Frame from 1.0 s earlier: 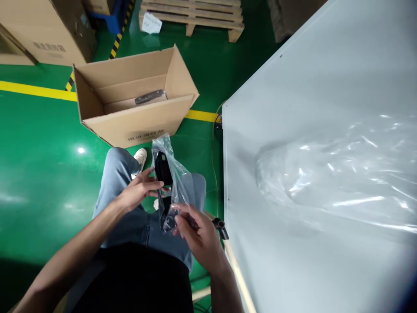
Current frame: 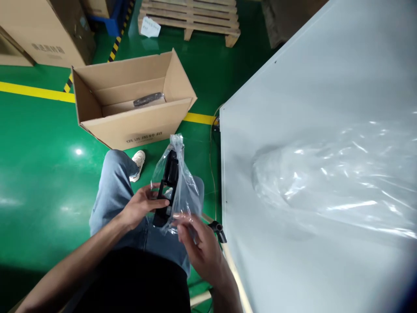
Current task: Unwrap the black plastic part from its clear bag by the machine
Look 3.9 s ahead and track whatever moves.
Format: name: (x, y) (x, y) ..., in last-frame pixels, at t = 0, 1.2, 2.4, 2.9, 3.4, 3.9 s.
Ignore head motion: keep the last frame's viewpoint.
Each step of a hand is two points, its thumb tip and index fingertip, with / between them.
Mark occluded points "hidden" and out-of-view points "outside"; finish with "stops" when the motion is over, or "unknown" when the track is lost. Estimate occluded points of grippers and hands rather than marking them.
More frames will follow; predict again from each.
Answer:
black plastic part: (167, 190) (173, 211) (175, 226) (169, 212) (166, 211) (164, 206)
small clear plastic bag: (178, 184) (195, 209) (186, 224) (186, 220) (186, 212) (184, 197)
left hand: (170, 200)/(166, 188) (164, 225)/(167, 206) (185, 182)/(182, 188) (167, 180)/(161, 186) (159, 174)/(158, 186) (166, 194)/(163, 177)
right hand: (181, 225)/(173, 216) (240, 193)/(220, 195) (217, 211)/(207, 234) (228, 198)/(211, 197) (228, 192)/(213, 191) (226, 191)/(224, 176)

